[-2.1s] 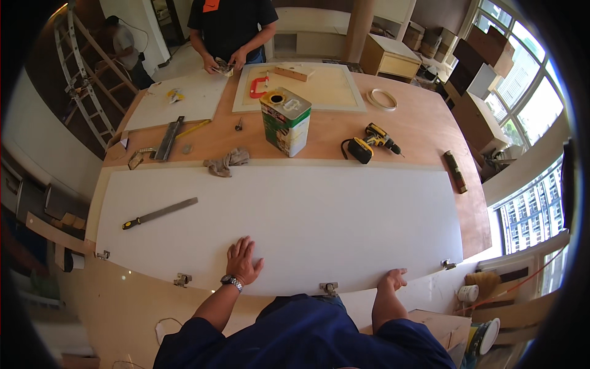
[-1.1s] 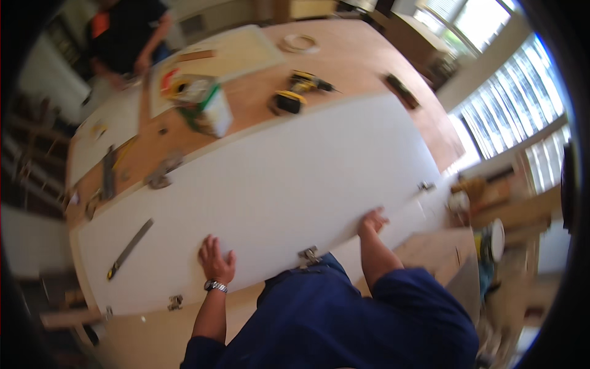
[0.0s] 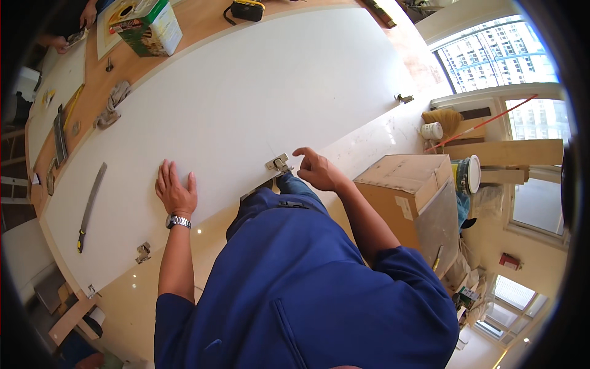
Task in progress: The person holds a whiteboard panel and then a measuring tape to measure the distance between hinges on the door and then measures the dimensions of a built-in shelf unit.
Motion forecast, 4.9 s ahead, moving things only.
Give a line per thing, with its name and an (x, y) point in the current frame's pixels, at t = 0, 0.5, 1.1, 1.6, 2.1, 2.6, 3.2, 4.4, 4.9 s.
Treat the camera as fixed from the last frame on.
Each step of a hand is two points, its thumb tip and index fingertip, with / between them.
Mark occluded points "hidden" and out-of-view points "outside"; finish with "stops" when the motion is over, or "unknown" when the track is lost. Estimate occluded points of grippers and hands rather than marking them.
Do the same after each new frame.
right hand: (302, 172)/(297, 156) (297, 176)/(295, 160) (335, 198)/(337, 204) (367, 139)/(364, 142) (358, 90)/(358, 87) (352, 89)/(353, 88) stops

